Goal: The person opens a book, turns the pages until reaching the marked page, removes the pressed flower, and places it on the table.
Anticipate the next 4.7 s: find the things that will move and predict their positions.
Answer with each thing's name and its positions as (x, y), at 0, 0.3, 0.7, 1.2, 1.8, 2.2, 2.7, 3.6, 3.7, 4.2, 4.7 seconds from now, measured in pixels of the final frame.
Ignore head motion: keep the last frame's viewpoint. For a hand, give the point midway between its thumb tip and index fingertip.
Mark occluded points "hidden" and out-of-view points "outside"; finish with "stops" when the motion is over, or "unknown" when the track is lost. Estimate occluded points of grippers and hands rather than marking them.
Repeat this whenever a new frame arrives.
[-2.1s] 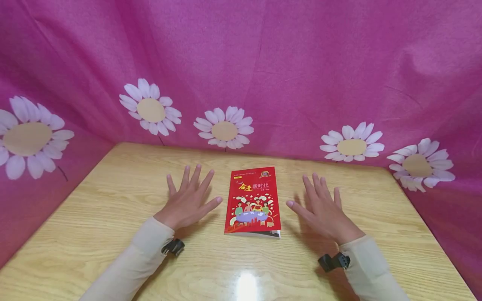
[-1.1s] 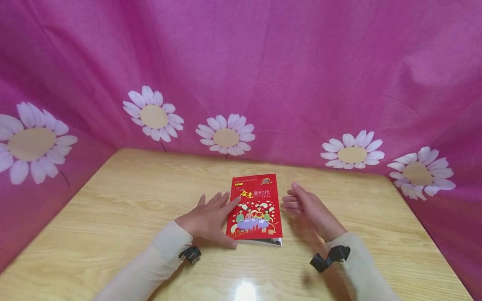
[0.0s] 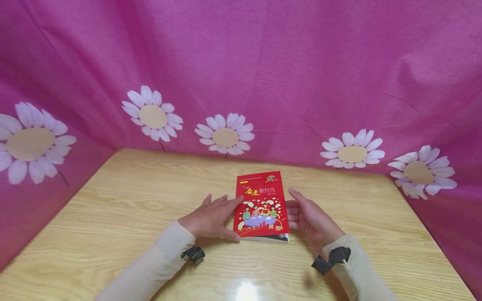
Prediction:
red paperback book: (261, 205) (261, 204) (259, 204) (256, 205) (244, 202) (238, 203) (237, 204) (247, 206) stops
left hand: (244, 215) (244, 214) (240, 214) (230, 191) (216, 169) (220, 191) (219, 206) (231, 212) (232, 212) (232, 210) (230, 202)
right hand: (284, 195) (282, 194) (278, 191) (256, 201) (231, 217) (220, 229) (221, 229) (277, 207) (280, 209) unknown

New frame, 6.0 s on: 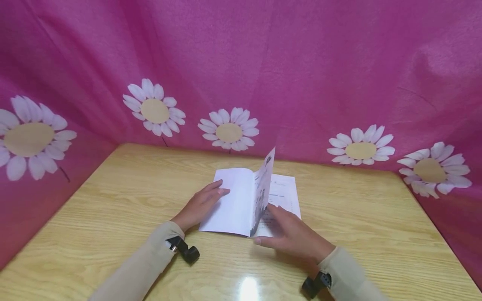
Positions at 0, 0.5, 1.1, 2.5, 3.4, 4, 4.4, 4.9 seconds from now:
left hand: (229, 188) (218, 176) (210, 173) (226, 182) unknown
right hand: (260, 217) (253, 223) (249, 227) (243, 235) (279, 216) (284, 217) (285, 214) (284, 206)

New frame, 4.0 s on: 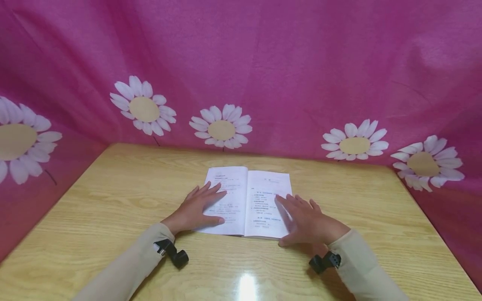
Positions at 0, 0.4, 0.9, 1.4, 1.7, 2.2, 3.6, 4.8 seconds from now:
right hand: (279, 215) (279, 212) (278, 204) (278, 197) (278, 194) (273, 197) (238, 233) (253, 224)

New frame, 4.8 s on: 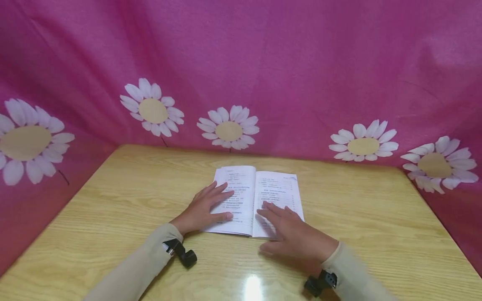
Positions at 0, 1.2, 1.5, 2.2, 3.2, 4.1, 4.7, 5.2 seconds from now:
right hand: (261, 225) (287, 212) (286, 213) (285, 211) (277, 207) (261, 213) (256, 215) (251, 218)

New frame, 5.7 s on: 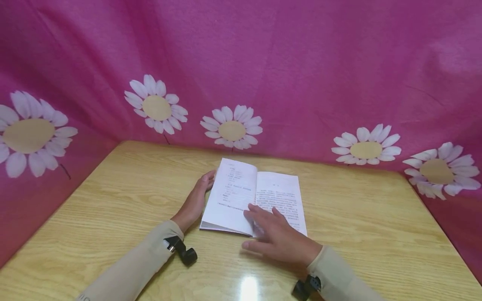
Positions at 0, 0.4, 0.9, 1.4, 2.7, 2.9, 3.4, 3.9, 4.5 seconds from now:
left hand: (215, 172) (217, 172) (228, 171) (242, 189) (243, 197) (243, 197) unknown
right hand: (247, 224) (245, 227) (248, 221) (254, 213) (270, 204) (277, 204) (288, 204) stops

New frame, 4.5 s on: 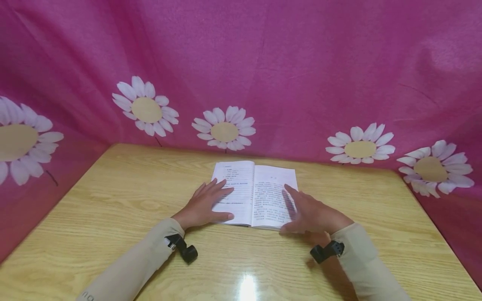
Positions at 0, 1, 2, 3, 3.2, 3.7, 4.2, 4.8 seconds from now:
right hand: (284, 203) (288, 204) (263, 197) (250, 207) (249, 209) (245, 216) (244, 221) (243, 223)

